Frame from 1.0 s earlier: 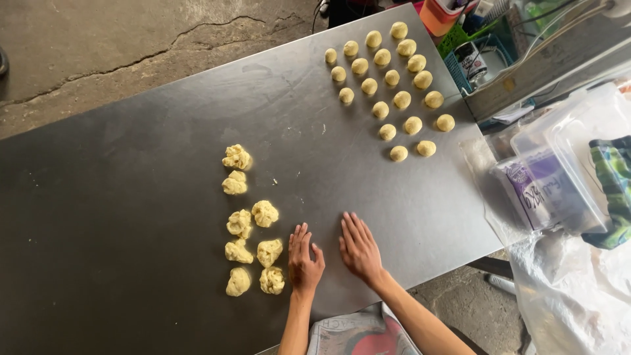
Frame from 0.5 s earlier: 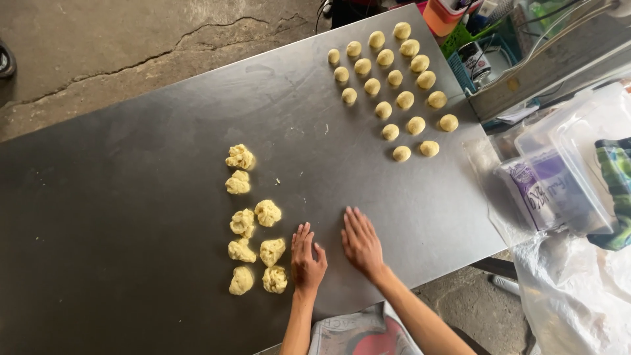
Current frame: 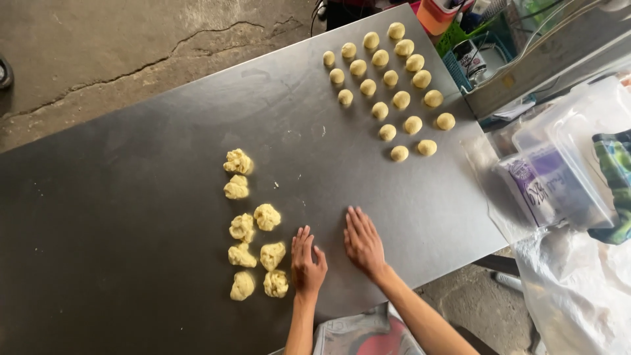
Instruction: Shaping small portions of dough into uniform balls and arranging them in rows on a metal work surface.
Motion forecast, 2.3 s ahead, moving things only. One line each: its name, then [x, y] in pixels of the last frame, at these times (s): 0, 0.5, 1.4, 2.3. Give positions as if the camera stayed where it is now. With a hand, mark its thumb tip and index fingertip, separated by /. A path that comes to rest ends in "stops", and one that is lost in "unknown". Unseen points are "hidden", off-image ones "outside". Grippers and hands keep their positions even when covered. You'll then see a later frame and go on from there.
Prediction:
right hand: [347, 231]/[348, 214] [345, 230]/[348, 213] [350, 260]/[354, 239] [360, 260]/[365, 243]

